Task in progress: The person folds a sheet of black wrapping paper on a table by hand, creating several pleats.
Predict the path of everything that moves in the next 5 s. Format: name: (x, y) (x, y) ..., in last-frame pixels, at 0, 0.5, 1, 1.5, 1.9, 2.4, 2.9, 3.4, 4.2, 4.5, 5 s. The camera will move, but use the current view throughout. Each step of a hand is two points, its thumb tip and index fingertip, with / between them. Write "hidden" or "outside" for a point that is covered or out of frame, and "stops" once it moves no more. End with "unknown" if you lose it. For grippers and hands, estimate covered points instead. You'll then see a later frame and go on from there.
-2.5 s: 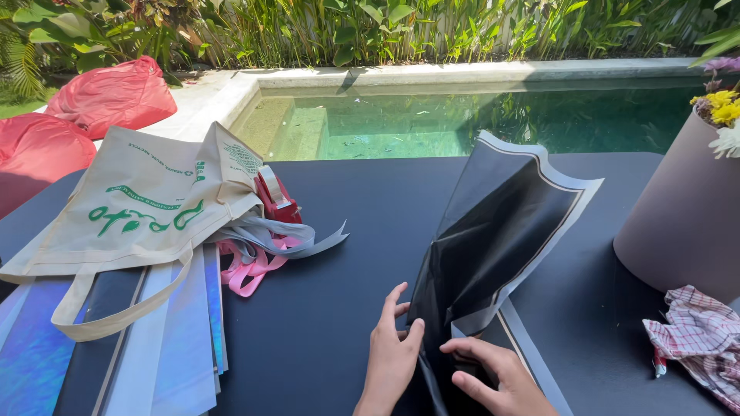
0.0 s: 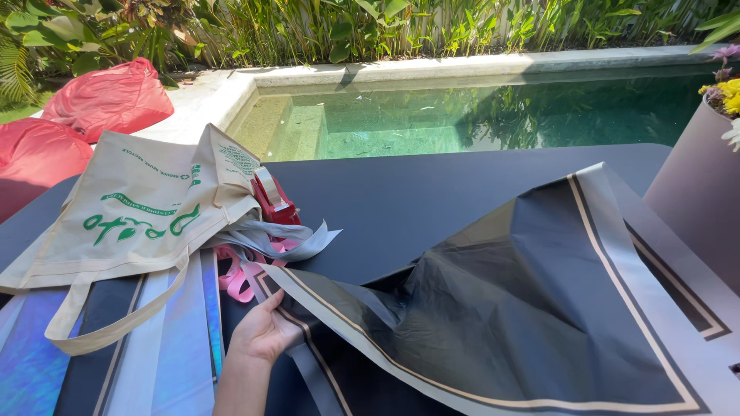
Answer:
black wrapping paper with grey border: (503, 318) (460, 309) (429, 295) (438, 298) (433, 292) (434, 291) (430, 293) (441, 301) (442, 304) (442, 303) (442, 297)
left hand: (282, 292)/(295, 278) (283, 302)/(305, 290) (257, 310)/(279, 293) (235, 328)/(205, 316) (406, 348)/(402, 325) (406, 366)/(395, 327) (368, 390)/(388, 369) (364, 407)/(391, 366) (359, 337)/(366, 332) (352, 321)/(351, 335) (362, 309)/(352, 323)
right hand: (512, 414)/(523, 375) (464, 276)/(484, 241) (460, 269)/(473, 219) (479, 294)/(468, 251) (477, 283)/(478, 277) (557, 315)/(546, 291) (603, 352)/(571, 337) (594, 302)/(586, 314) (568, 320)/(552, 313) (538, 328)/(542, 338) (538, 306)/(536, 297)

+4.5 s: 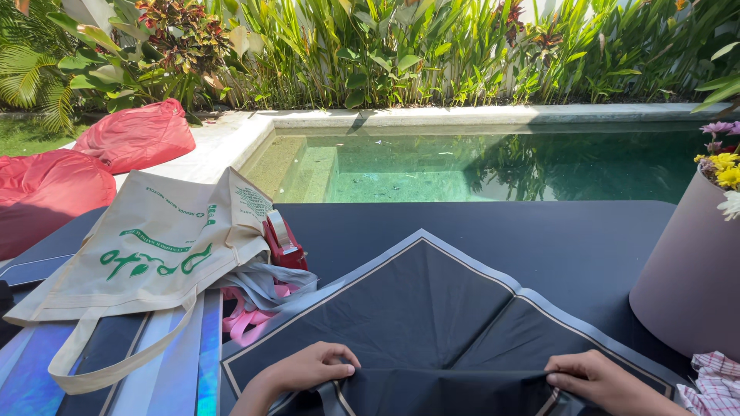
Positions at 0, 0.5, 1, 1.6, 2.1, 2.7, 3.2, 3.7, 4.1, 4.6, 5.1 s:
black wrapping paper with grey border: (445, 352) (445, 346) (447, 339) (435, 345) (428, 339) (430, 330) (426, 322) (436, 321) (450, 325) (462, 334) (453, 331)
left hand: (354, 366)/(352, 382) (365, 354)/(354, 368) (355, 328)/(340, 358) (349, 344)/(332, 348) (341, 337)/(327, 336) (342, 324)/(322, 327) (342, 313)/(325, 328) (444, 311)/(427, 305) (456, 333)/(436, 303) stops
right hand: (544, 385)/(549, 396) (544, 362)/(541, 352) (550, 344)/(553, 355) (538, 345)/(531, 316) (532, 336)/(532, 329) (529, 327)/(548, 330) (525, 319)/(554, 323) (522, 319)/(553, 322) (585, 329)/(583, 325) (698, 406)/(685, 354) (698, 378)/(686, 348)

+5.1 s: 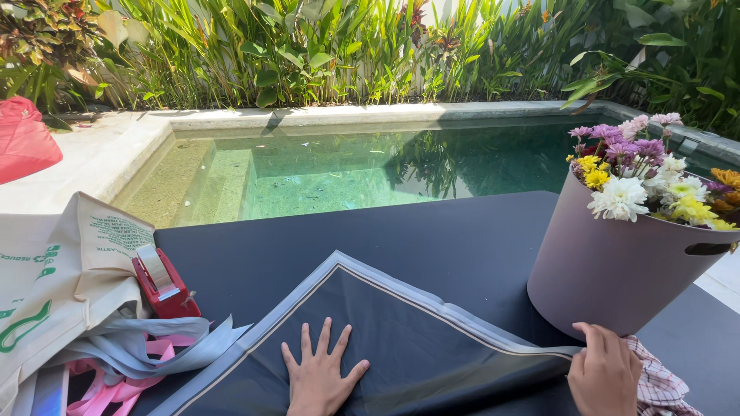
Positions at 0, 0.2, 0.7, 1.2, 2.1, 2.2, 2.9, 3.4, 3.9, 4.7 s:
black wrapping paper with grey border: (370, 352) (372, 353) (365, 355) (367, 354) (349, 350) (353, 349) (349, 351) (338, 345) (360, 334) (382, 333)
left hand: (367, 359)/(347, 324) (367, 359)/(347, 325) (364, 350)/(344, 318) (366, 350)/(347, 317) (336, 396)/(318, 359) (338, 399)/(319, 365) outside outside/(228, 415) (352, 404)/(307, 378) (274, 383)/(270, 383)
right hand: (585, 356)/(574, 330) (512, 368)/(506, 342) (516, 377)/(511, 355) (395, 388)/(385, 353) (381, 392)/(371, 357) (379, 394)/(370, 360) (362, 409)/(352, 389) (369, 411)/(360, 401) outside/(375, 404) (460, 366)/(466, 378)

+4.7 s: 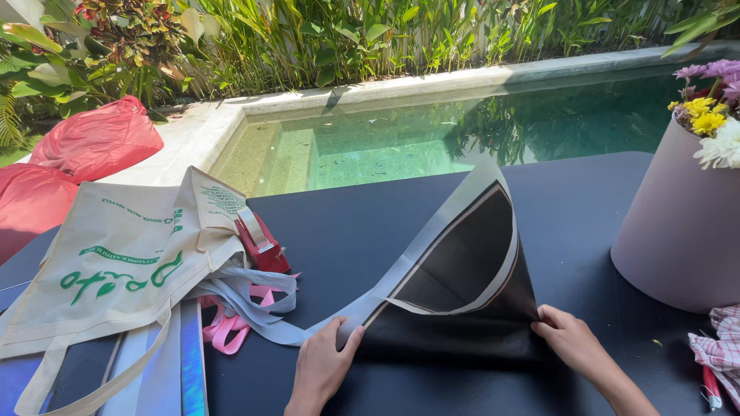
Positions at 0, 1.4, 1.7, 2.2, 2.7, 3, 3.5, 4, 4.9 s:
black wrapping paper with grey border: (453, 289) (460, 308) (461, 304) (470, 308) (468, 311) (453, 290) (438, 278) (437, 275) (420, 275)
left hand: (358, 324)/(353, 326) (341, 333)/(329, 349) (335, 334)/(327, 345) (345, 349)/(340, 361) (343, 359)/(335, 376) (444, 344)/(448, 332) (484, 363)/(474, 325) (469, 351)/(460, 318) (437, 356)/(441, 313)
right hand: (533, 325)/(539, 336) (533, 312)/(529, 290) (544, 319)/(529, 292) (549, 312)/(540, 292) (540, 311)/(533, 292) (515, 317)/(520, 302) (509, 307)/(494, 290) (511, 260)/(516, 250) (499, 255)/(505, 235)

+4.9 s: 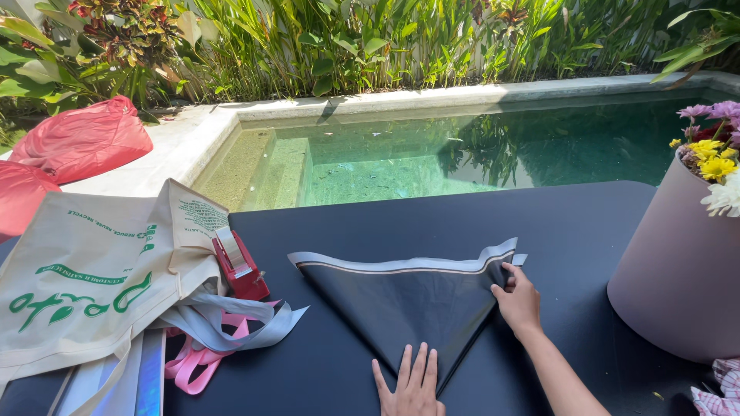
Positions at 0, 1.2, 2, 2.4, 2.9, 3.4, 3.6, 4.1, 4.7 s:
black wrapping paper with grey border: (410, 306) (413, 307) (418, 306) (418, 317) (396, 323) (375, 317) (371, 317) (365, 318) (360, 317)
left hand: (425, 397)/(431, 351) (436, 407)/(432, 357) (434, 394)/(421, 357) (389, 387)/(391, 366) (367, 365)/(370, 352) (334, 375)/(343, 373) (338, 364)/(345, 369) (332, 368)/(342, 368) (319, 356)/(335, 345)
right hand: (495, 287)/(501, 266) (464, 299)/(467, 272) (429, 345)/(425, 322) (395, 337)/(403, 326) (266, 273)/(262, 273) (243, 268)/(247, 279) (253, 267)/(253, 272) (253, 270)/(255, 275) (250, 280)/(246, 289)

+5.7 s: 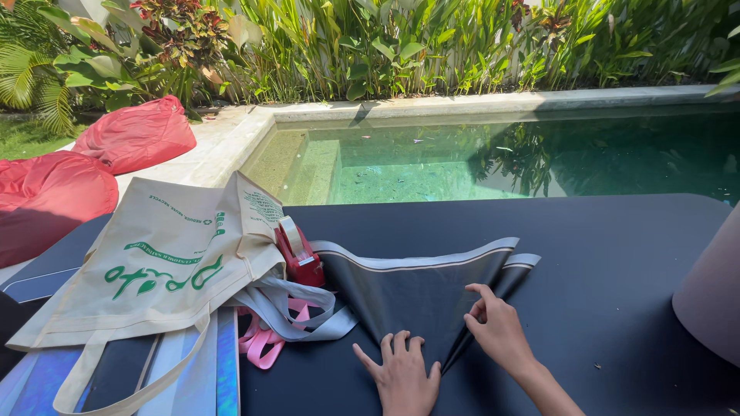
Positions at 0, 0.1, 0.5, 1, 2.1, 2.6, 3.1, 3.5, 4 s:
black wrapping paper with grey border: (416, 298) (427, 298) (434, 297) (435, 296) (437, 300) (437, 301) (437, 300) (441, 303) (446, 303)
piece of clear tape: hidden hidden hidden (496, 322) (483, 341) stops
left hand: (438, 366)/(423, 345) (448, 367)/(437, 344) (477, 374)/(472, 353) (472, 368)/(477, 347) (468, 367)/(475, 344) (468, 367)/(471, 348) (470, 363)/(474, 343) (454, 363)/(467, 340) (454, 367)/(467, 338)
right hand: (470, 317)/(462, 293) (489, 322)/(488, 295) (498, 320)/(513, 296) (504, 329)/(510, 288) (482, 343)/(481, 351) (484, 344)/(488, 338) (489, 341)/(478, 343) (482, 344)/(478, 340) (480, 339)/(481, 344)

